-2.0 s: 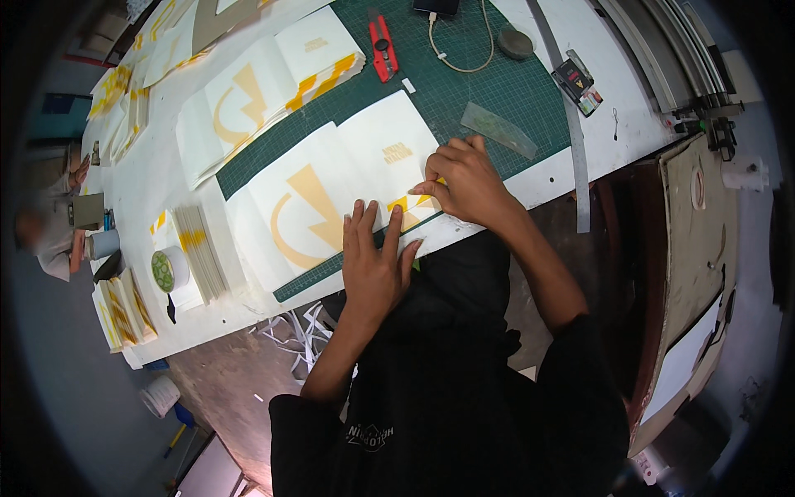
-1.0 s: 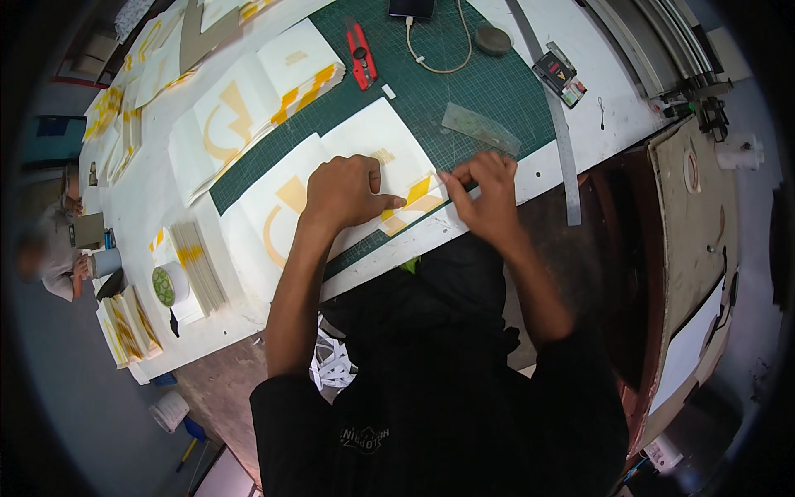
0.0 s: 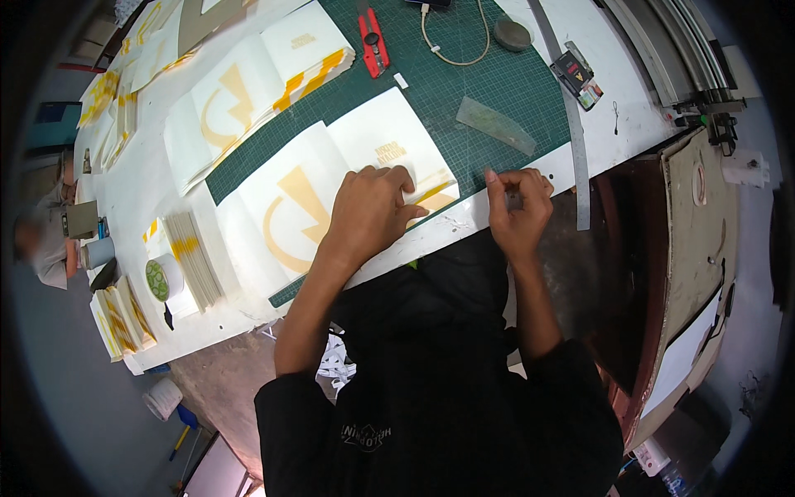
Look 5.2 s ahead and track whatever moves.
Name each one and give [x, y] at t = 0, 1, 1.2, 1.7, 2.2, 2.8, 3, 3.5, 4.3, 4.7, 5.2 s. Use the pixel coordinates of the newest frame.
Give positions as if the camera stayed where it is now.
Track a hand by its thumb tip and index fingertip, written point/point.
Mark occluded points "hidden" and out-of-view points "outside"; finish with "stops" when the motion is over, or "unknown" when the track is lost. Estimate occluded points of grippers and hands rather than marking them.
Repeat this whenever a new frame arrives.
white paper sheet with yellow logo: [333, 189] [58, 110] [158, 58] [249, 88] [256, 88] stops
left hand: [419, 210]/[404, 191] [88, 103]/[76, 107] [231, 24]/[235, 12] [320, 70]/[317, 65] [377, 197]/[370, 164] unknown
right hand: [487, 177]/[497, 184] [481, 169]/[490, 177] [478, 169]/[487, 177] [477, 169]/[486, 177] [449, 202]/[461, 175] [450, 209]/[459, 174] [454, 208]/[457, 172] [445, 215]/[452, 171] [447, 208]/[453, 168] [428, 211]/[422, 205] [407, 197]/[412, 189]

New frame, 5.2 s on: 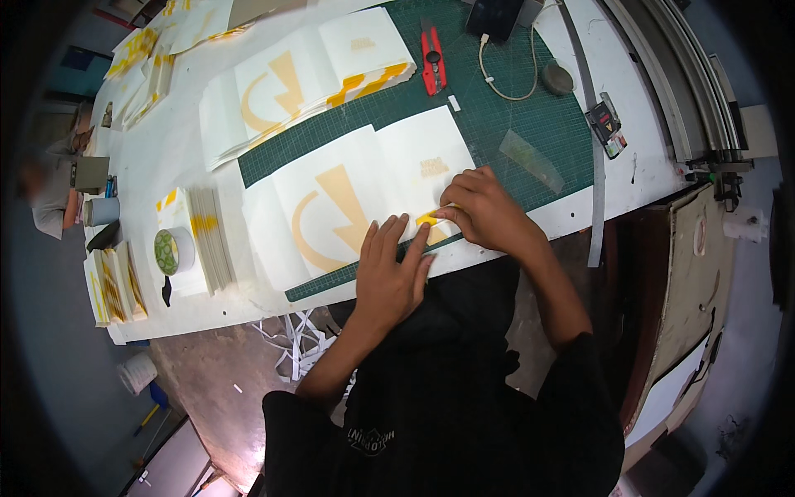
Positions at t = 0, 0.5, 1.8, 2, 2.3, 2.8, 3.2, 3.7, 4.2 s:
left hand: [425, 256]/[426, 224] [443, 262]/[430, 225] [460, 260]/[440, 219] [459, 260]/[440, 218] [458, 259]/[440, 218] [458, 259]/[439, 219] [439, 222]/[433, 205] [439, 212]/[418, 185] [442, 209]/[420, 185]
right hand: [440, 214]/[446, 207] [442, 213]/[454, 203] [455, 206]/[464, 202] [455, 206]/[465, 202] [455, 207]/[466, 202] [473, 203]/[485, 194] [482, 202]/[492, 200] [475, 214]/[483, 214] [482, 222]/[491, 225]

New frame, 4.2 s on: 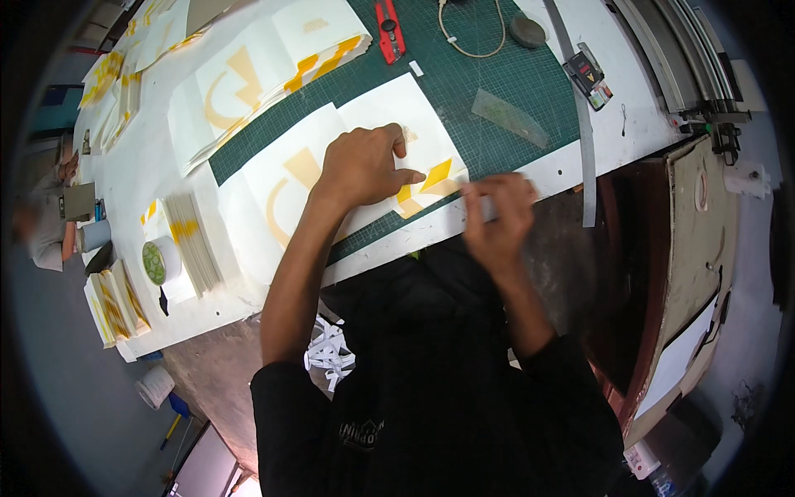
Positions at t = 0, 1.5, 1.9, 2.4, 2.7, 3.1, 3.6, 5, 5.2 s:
white paper sheet with yellow logo: [335, 174] [256, 70] [264, 69] stops
left hand: [418, 180]/[392, 158] [338, 51]/[327, 47] [388, 185]/[379, 157] [395, 184]/[386, 157] [394, 184]/[386, 156] unknown
right hand: [461, 189]/[470, 191] [493, 158]/[500, 158] [446, 189]/[468, 169] [443, 186]/[465, 167] [441, 187]/[463, 168] [442, 189]/[465, 165] [441, 205]/[449, 165] [445, 197]/[444, 169] [446, 198]/[446, 171]

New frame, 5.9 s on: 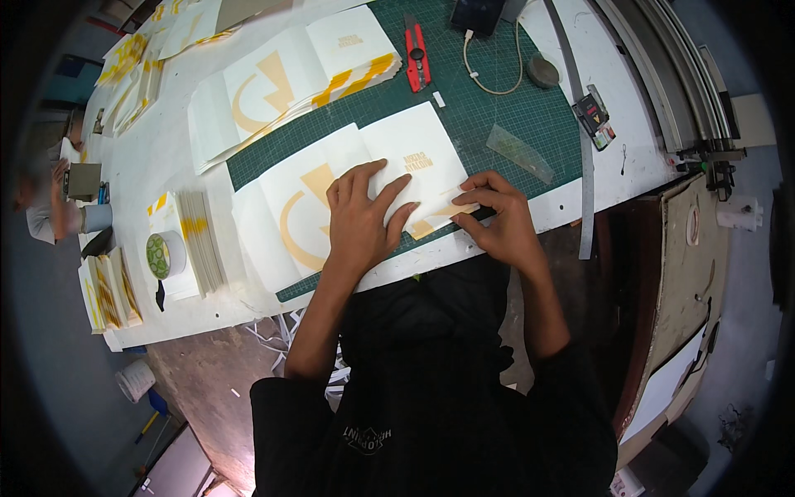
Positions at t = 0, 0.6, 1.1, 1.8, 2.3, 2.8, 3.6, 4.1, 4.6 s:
clear plastic creasing strip: [520, 153] [520, 153] [520, 153] [520, 153] [520, 153] [520, 153] [521, 151] [529, 186] [517, 202]
left hand: [409, 206]/[404, 179] [402, 205]/[406, 181] [428, 259]/[416, 225] [442, 261]/[416, 226] [448, 256]/[425, 216] [447, 252]/[423, 213] [434, 206]/[407, 183] stops
right hand: [456, 223]/[456, 202] [431, 222]/[434, 217] [425, 212]/[432, 205] [424, 212]/[436, 200] [435, 200]/[455, 190] [444, 195]/[464, 181] [499, 143]/[529, 136] [509, 178]/[530, 181] [502, 196]/[524, 194]

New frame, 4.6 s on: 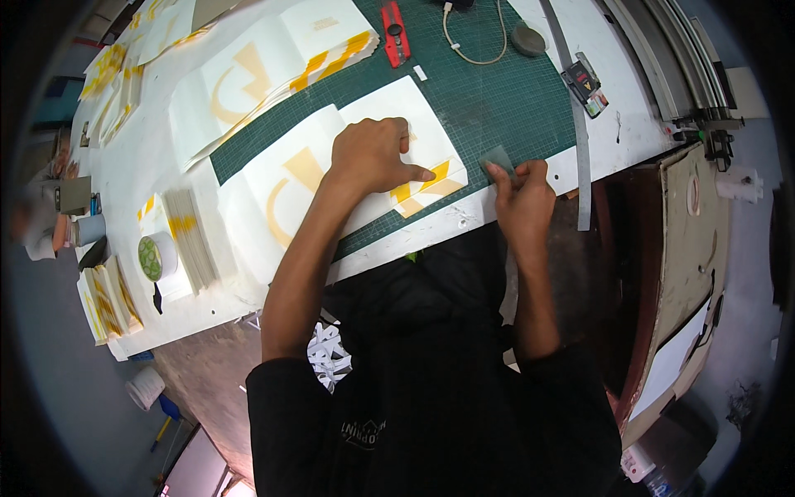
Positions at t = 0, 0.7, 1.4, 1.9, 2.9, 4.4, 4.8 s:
white paper sheet with yellow logo: [335, 175] [335, 175] [334, 174] [336, 176] [244, 44] [271, 59] [271, 59]
clear plastic creasing strip: [509, 174] [414, 240] [451, 225] [508, 170] [503, 174] [496, 147] [496, 147]
left hand: [428, 183]/[397, 157] [426, 182]/[396, 155] [426, 183]/[394, 156] [435, 191]/[416, 171] [327, 27]/[328, 30] unknown
right hand: [493, 169]/[517, 166] [409, 215]/[419, 193] [448, 196]/[460, 177] [515, 145]/[527, 130] [508, 154]/[520, 138] [437, 175]/[447, 144] [444, 192]/[440, 150]

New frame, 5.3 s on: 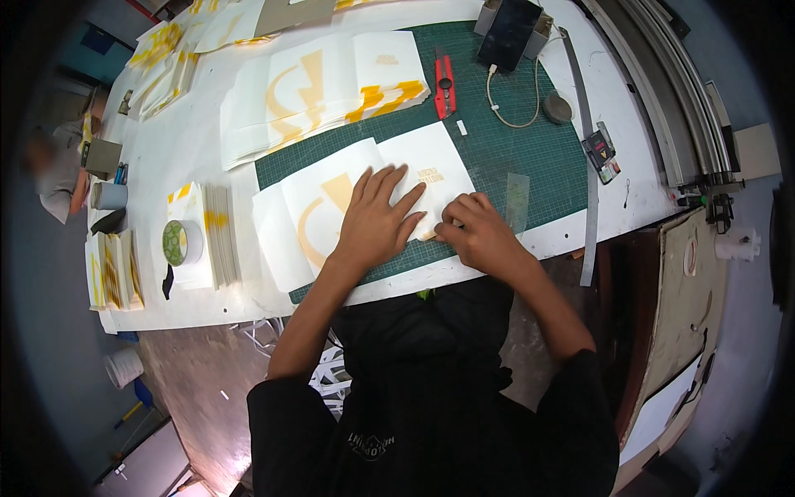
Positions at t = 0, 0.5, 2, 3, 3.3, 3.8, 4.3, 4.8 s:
thin stack of white sheets with yellow logo: [370, 205] [367, 203] [369, 203] [372, 186] [379, 170] [377, 189] stops
left hand: [416, 212]/[423, 186] [406, 249]/[407, 230] [410, 257]/[411, 236] [265, 220]/[258, 213] [257, 214]/[247, 208] [276, 228]/[271, 227] [280, 238]/[274, 234] [250, 246]/[255, 242]
right hand: [445, 238]/[442, 231] [435, 224]/[439, 216] [432, 185]/[466, 187] [518, 158]/[513, 143] [521, 162]/[519, 144] [502, 181]/[504, 169] [505, 187]/[499, 170] [521, 183]/[506, 172]

